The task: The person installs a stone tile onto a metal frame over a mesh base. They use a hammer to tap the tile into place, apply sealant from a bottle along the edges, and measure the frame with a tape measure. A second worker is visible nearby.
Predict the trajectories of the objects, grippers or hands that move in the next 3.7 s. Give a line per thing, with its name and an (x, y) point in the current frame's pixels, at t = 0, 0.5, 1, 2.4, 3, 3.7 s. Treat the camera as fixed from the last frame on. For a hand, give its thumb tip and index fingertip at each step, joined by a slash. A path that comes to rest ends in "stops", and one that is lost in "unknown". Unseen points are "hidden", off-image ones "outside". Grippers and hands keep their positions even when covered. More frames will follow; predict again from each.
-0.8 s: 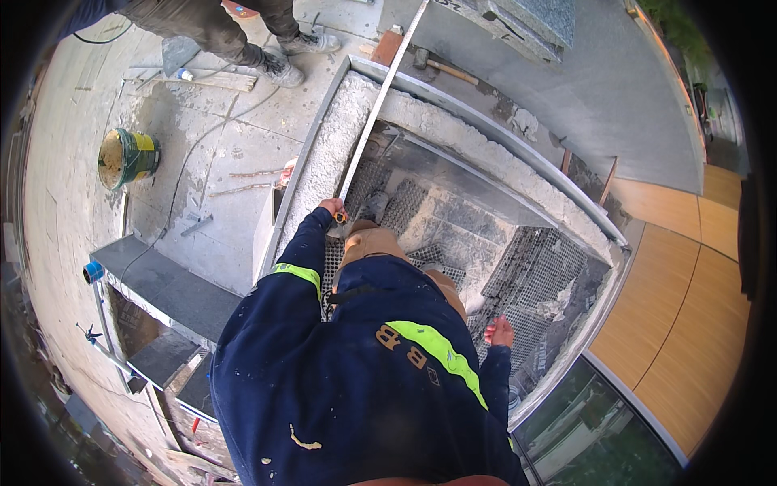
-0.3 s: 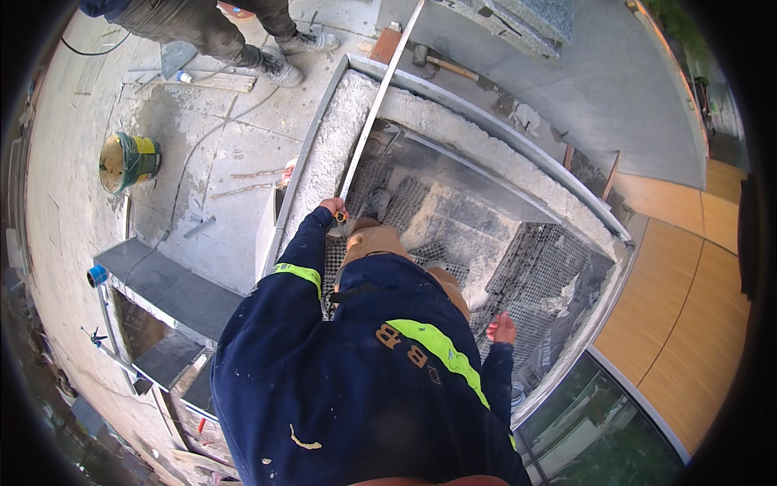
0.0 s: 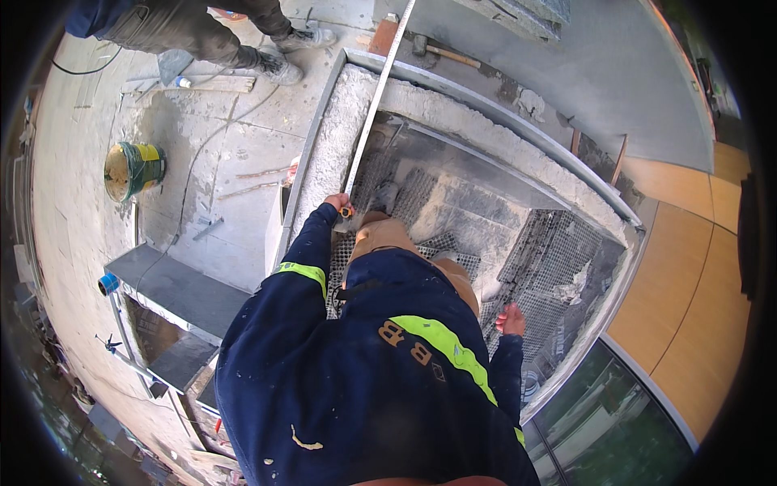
orange and black tape measure: (346, 210) (345, 212) (335, 215) (530, 319) (562, 304) (573, 280)
left hand: (346, 201)/(346, 202) (346, 198)/(346, 204) (337, 193)/(338, 201) (539, 269)/(536, 265) (462, 198)/(459, 201) (534, 241)/(526, 239)
right hand: (514, 303)/(504, 309) (508, 308)/(497, 315) (499, 309)/(490, 314) (541, 311)/(535, 312) (563, 298)/(561, 301) (576, 278)/(573, 278)

